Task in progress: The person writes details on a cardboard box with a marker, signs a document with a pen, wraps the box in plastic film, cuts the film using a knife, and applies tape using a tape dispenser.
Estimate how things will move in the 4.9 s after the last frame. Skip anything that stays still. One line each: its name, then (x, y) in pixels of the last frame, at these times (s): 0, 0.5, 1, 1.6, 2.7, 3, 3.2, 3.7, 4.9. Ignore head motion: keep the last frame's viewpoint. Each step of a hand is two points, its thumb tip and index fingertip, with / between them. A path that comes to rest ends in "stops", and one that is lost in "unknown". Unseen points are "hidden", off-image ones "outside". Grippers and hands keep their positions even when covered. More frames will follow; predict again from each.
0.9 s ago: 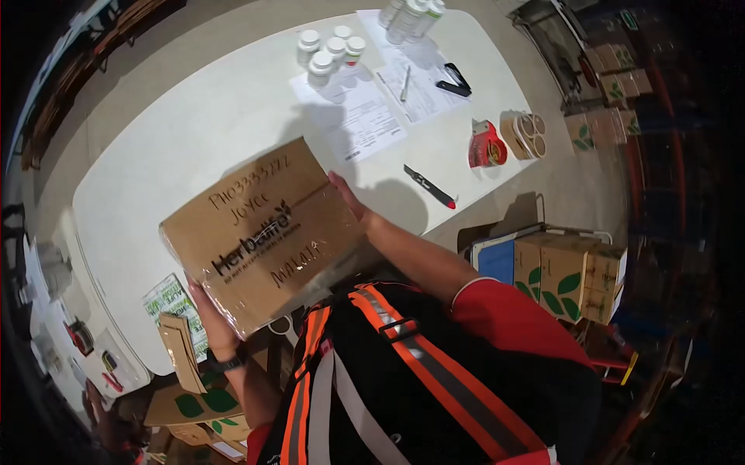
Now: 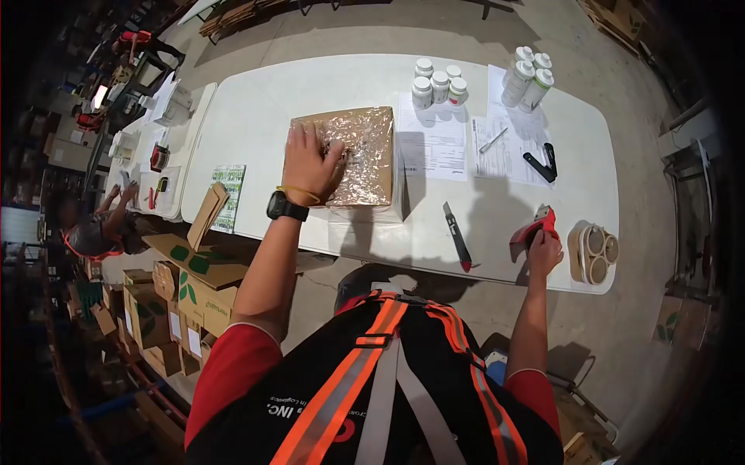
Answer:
plastic-wrapped cardboard box: (347, 163) (337, 160) (337, 160) (337, 160) (337, 160) (332, 161) (299, 161) (272, 181) (327, 189)
red tape dispenser: (534, 232) (505, 228) (299, 213) (334, 174) (509, 229) (489, 229) stops
left hand: (346, 149)/(317, 121) (322, 163)/(338, 182) (330, 178)/(332, 186) (311, 121)/(300, 110) (356, 169)/(346, 127) (324, 155)/(307, 120) (272, 158)/(264, 129) (216, 187)/(234, 184) (282, 186)/(298, 193)
right hand: (533, 233)/(543, 234) (524, 242)/(521, 231) (384, 265)/(389, 231) (401, 169)/(401, 153) (507, 232)/(521, 231) (414, 160)/(412, 155) (325, 151)/(339, 132) (312, 159)/(323, 148) (328, 198)/(349, 190)

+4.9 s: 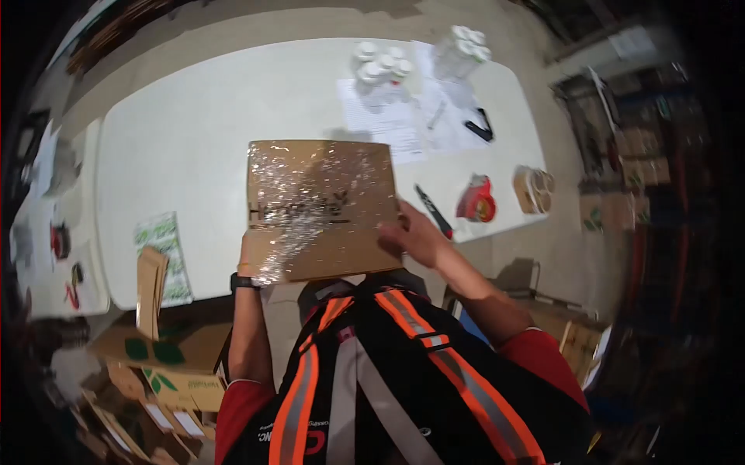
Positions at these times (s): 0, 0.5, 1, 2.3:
red tape dispenser: (476, 201) (480, 201) (493, 240) (448, 258)
left hand: (242, 222)/(261, 223) (242, 286)/(250, 264) (389, 294)/(405, 285) (333, 270)/(331, 269)
right hand: (379, 226)/(379, 208) (467, 206)/(484, 200) (517, 247)/(494, 234) (479, 262)/(463, 241)

